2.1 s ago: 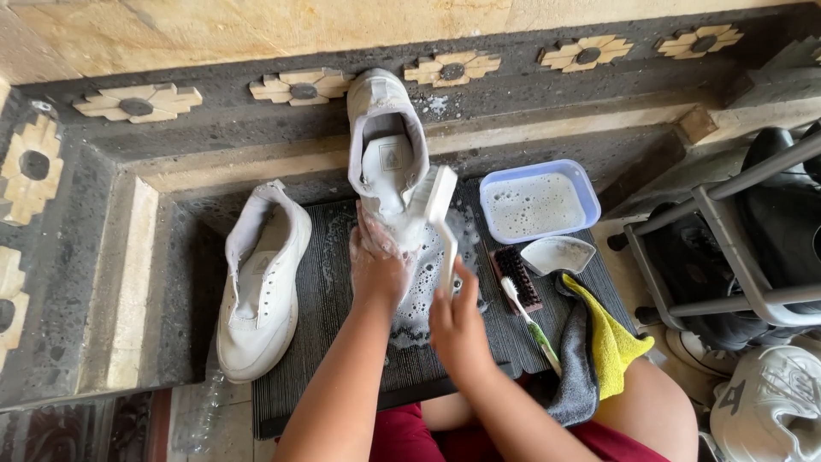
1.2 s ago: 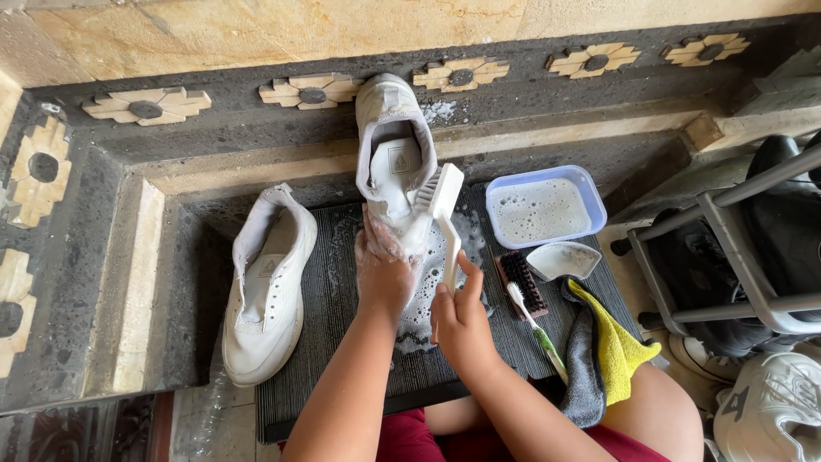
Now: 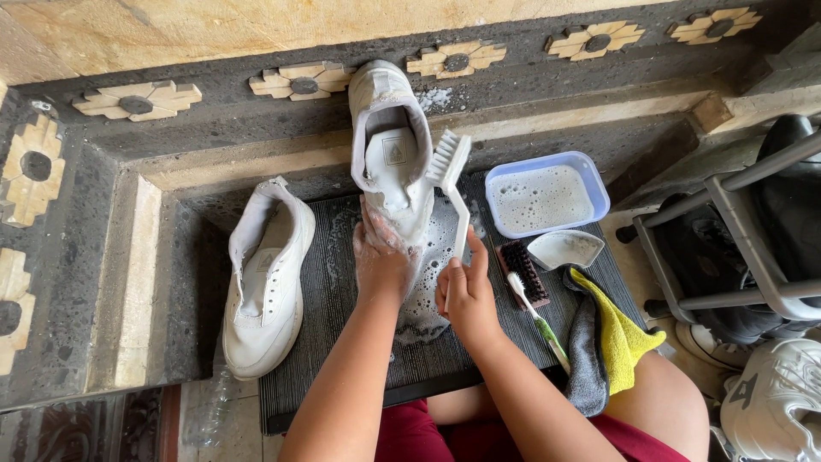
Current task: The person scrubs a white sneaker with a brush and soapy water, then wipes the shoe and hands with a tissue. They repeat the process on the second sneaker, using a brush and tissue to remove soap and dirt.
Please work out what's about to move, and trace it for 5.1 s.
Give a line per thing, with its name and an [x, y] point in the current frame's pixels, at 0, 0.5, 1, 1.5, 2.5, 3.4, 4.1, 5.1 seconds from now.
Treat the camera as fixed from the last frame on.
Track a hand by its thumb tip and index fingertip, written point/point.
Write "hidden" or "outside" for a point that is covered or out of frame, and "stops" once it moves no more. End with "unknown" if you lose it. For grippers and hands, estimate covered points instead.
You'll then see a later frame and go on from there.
white long-handled scrub brush: [457, 201] [458, 213] [461, 238] [473, 245] [493, 247] [553, 233] [546, 225] [564, 220]
left hand: [419, 241]/[372, 212] [419, 246]/[369, 212] [420, 242]/[370, 210] [411, 249]/[365, 210] [467, 286]/[470, 241] [531, 230]/[490, 189] [521, 230]/[478, 199] [431, 251]/[417, 225]
right hand: [459, 263]/[463, 238] [470, 272]/[470, 246] [479, 292]/[472, 266] [489, 310]/[490, 278] [503, 314]/[505, 280] [562, 298]/[567, 253] [557, 276]/[559, 240] [595, 293]/[576, 270]

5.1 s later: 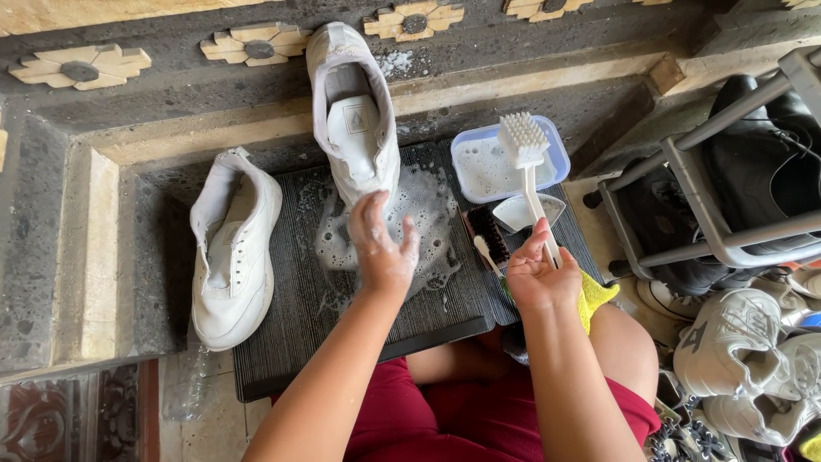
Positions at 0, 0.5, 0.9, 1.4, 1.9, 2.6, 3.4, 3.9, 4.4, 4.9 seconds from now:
white long-handled scrub brush: [530, 182] [525, 186] [529, 185] [530, 188] [509, 163] [418, 172] [399, 213] [372, 112] [431, 214] [384, 136]
left hand: [401, 215]/[384, 189] [472, 228]/[467, 201] [480, 233]/[477, 204] [426, 217]/[409, 194] [380, 201]/[325, 175] [411, 199]/[340, 176] [398, 208]/[372, 193] [419, 203]/[353, 174] [407, 206]/[361, 188] [409, 201]/[362, 183]
right hand: [559, 251]/[542, 231] [559, 252]/[540, 236] [561, 257]/[543, 240] [564, 260]/[550, 248] [549, 238]/[534, 228] [444, 260]/[443, 220] [432, 297]/[416, 266] [421, 199]/[404, 148] [466, 291]/[462, 254] [429, 219]/[418, 177]

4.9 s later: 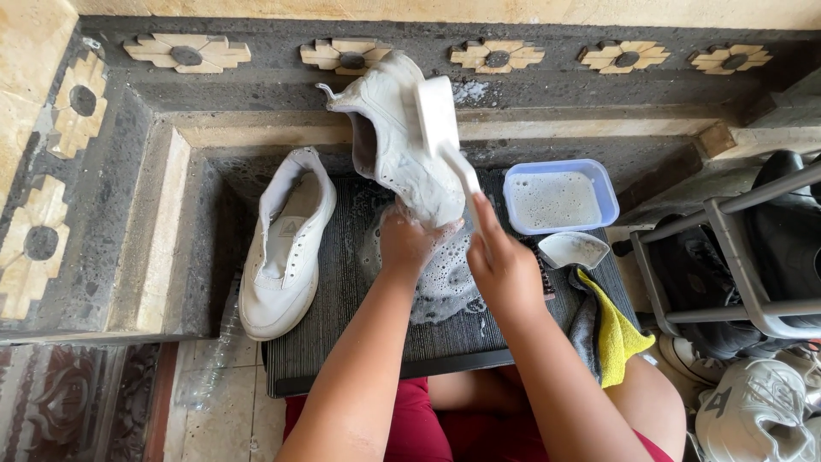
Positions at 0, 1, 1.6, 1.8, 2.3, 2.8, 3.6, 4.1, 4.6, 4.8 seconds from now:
white sneaker: [405, 139] [406, 136] [407, 137] [407, 136] [406, 135] [413, 132] [408, 133] [413, 132] [435, 129] [440, 128]
white long-handled scrub brush: [453, 157] [478, 222] [462, 155] [467, 223] [444, 149] [456, 210] [482, 234] [490, 208] [480, 251] [462, 264]
left hand: [454, 222]/[409, 198] [455, 225]/[404, 209] [428, 208]/[410, 215] [432, 220]/[411, 214] [430, 217]/[414, 217] [440, 224]/[420, 211] [428, 221]/[410, 205] [433, 225]/[405, 200] [425, 211]/[399, 183] [426, 206]/[404, 184]
right hand: [482, 242]/[479, 200] [499, 299]/[501, 260] [483, 236]/[483, 193] [490, 300]/[487, 264] [464, 232]/[462, 192] [465, 285]/[474, 252] [500, 306]/[500, 267] [497, 278]/[505, 236] [479, 314]/[491, 274] [445, 316]/[470, 280]

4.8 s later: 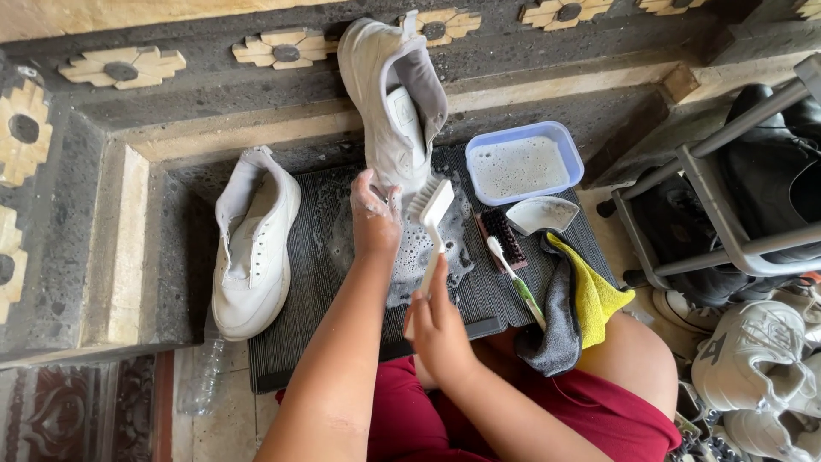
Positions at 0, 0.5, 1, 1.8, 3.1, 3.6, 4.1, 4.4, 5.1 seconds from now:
white sneaker: [394, 108] [386, 109] [389, 106] [381, 119] [387, 146] stops
white long-handled scrub brush: [432, 241] [423, 234] [421, 230] [433, 232] [527, 183] [531, 204] stops
left hand: [393, 189]/[366, 170] [392, 186]/[365, 172] [388, 186]/[367, 176] [380, 189]/[347, 175] [516, 230]/[511, 211] [491, 230]/[490, 217] [409, 240]/[395, 215] [396, 245]/[385, 218] outside
right hand: [418, 294]/[443, 256] [400, 295]/[431, 253] [401, 291]/[433, 248] [429, 306]/[443, 254] [521, 241]/[533, 201] [578, 264]/[578, 239] [522, 310]/[548, 283] [470, 302]/[458, 283] outside

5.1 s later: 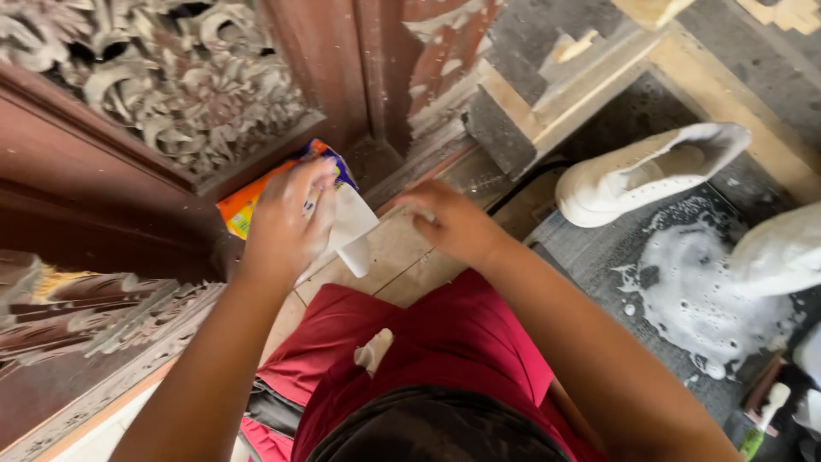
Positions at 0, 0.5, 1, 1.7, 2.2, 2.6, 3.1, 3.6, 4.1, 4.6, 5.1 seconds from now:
white tissue: [346, 225] [331, 231] [320, 235] [336, 140] [512, 205] [675, 333] [726, 341] [736, 314] [697, 314] [693, 317] [738, 330]
left hand: [331, 189]/[330, 168] [351, 259]/[371, 233] [361, 250]/[372, 230] [316, 128]/[326, 111] [504, 167]/[537, 149] [709, 304]/[715, 312] [747, 348]/[740, 339] [705, 288]/[695, 277] [702, 271]/[690, 264] [701, 315]/[703, 302] [702, 260]/[704, 256]
right hand: [414, 215]/[396, 197] [387, 250]/[373, 240] [405, 246]/[393, 235] [402, 237]/[387, 222] [591, 221]/[512, 185] [739, 339]/[691, 290] [701, 363]/[717, 343] [704, 319]/[744, 307] [647, 294]/[678, 280] [633, 310]/[670, 287] [763, 348]/[763, 322]

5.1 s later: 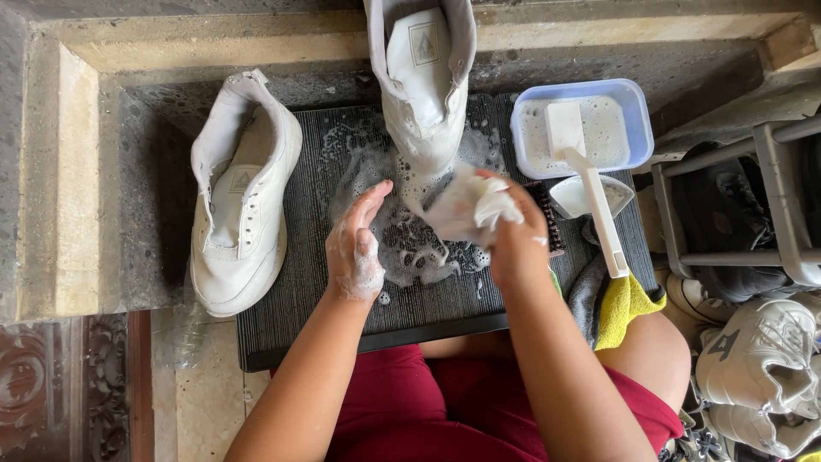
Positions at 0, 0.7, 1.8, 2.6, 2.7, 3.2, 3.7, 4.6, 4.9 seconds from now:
white tissue: [472, 208] [455, 169] [350, 159] [405, 238] [399, 219] [359, 175] [391, 261] [394, 252] [383, 255]
left hand: [358, 236]/[386, 185] [359, 229]/[392, 192] [304, 223]/[336, 190] [310, 234]/[332, 190] [304, 241]/[323, 196] [290, 235]/[294, 184] [335, 230]/[378, 206] [346, 228]/[383, 201] [319, 225]/[358, 198]
right hand: [499, 204]/[480, 181] [481, 145]/[466, 134] [377, 141]/[341, 133] [424, 222]/[405, 233] [412, 197]/[394, 205] [330, 211]/[322, 199] [393, 242]/[380, 248] [413, 248]/[407, 222] [374, 291]/[374, 249]

